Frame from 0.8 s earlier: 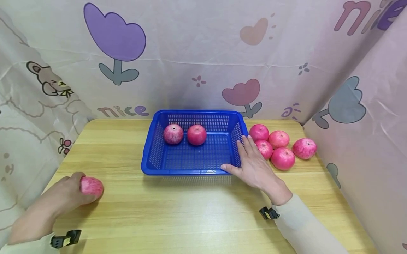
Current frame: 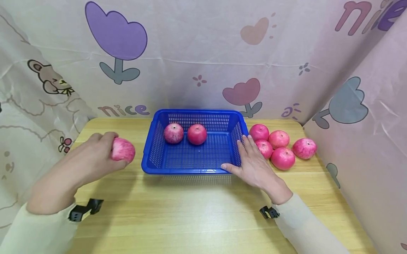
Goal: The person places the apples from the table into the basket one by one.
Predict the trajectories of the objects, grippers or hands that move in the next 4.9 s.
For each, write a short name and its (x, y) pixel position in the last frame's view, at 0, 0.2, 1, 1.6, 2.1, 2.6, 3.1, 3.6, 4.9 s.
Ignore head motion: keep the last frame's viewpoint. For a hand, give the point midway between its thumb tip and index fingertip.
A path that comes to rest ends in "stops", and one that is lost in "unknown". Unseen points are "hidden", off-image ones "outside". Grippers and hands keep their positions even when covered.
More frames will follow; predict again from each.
streaked pink apple: (122, 150) (143, 143) (196, 135) (216, 133) (220, 136) (221, 140) (221, 137) stops
left hand: (116, 150) (138, 144) (192, 134) (214, 129) (218, 131) (219, 134) (219, 128) (220, 127) (196, 128)

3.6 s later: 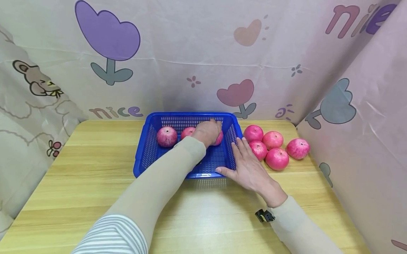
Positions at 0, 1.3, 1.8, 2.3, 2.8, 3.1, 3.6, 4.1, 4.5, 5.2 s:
left hand: (215, 129) (191, 129) (185, 131) (165, 131) (146, 135) (141, 144) (145, 157) (148, 162) stops

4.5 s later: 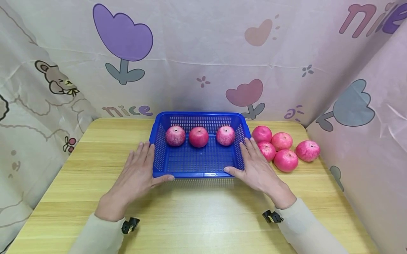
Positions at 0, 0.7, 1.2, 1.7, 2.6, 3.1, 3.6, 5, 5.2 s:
deep red apple: (267, 151) (267, 151) (267, 151) (267, 151) (267, 151) (267, 151) (263, 150) (265, 145) (264, 142)

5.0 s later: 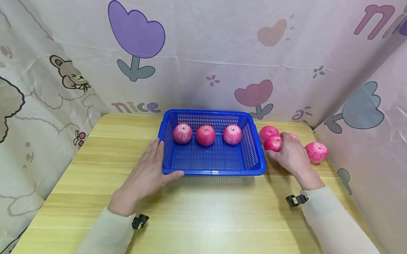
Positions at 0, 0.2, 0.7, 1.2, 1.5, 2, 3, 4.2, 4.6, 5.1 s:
deep red apple: (273, 145) (274, 142) (264, 128) (231, 127) (213, 133) (199, 144) (192, 148) stops
right hand: (272, 143) (273, 139) (261, 126) (227, 126) (209, 133) (195, 146) (188, 150) stops

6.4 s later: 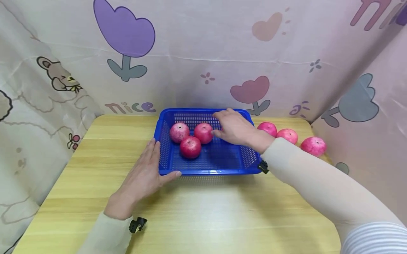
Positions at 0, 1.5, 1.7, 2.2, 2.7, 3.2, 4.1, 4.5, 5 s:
pinkish-red apple: (290, 153) (290, 153) (290, 153) (289, 159) (288, 158) (288, 158) (246, 125) (226, 136) (217, 146)
right hand: (208, 124) (288, 141) (288, 147) (285, 153) (287, 154) (288, 152) (243, 122) (221, 133) (214, 147)

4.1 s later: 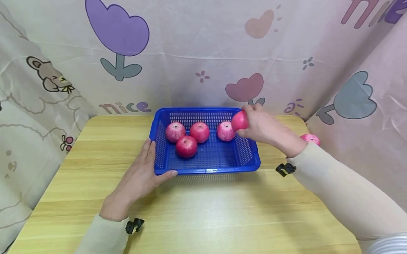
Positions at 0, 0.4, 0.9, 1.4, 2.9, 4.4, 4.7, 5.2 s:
pinkish-red apple: (241, 122) (222, 133) (214, 145) stops
right hand: (239, 120) (217, 132) (210, 146) (209, 148) (210, 145) (211, 140) (220, 128) (255, 111)

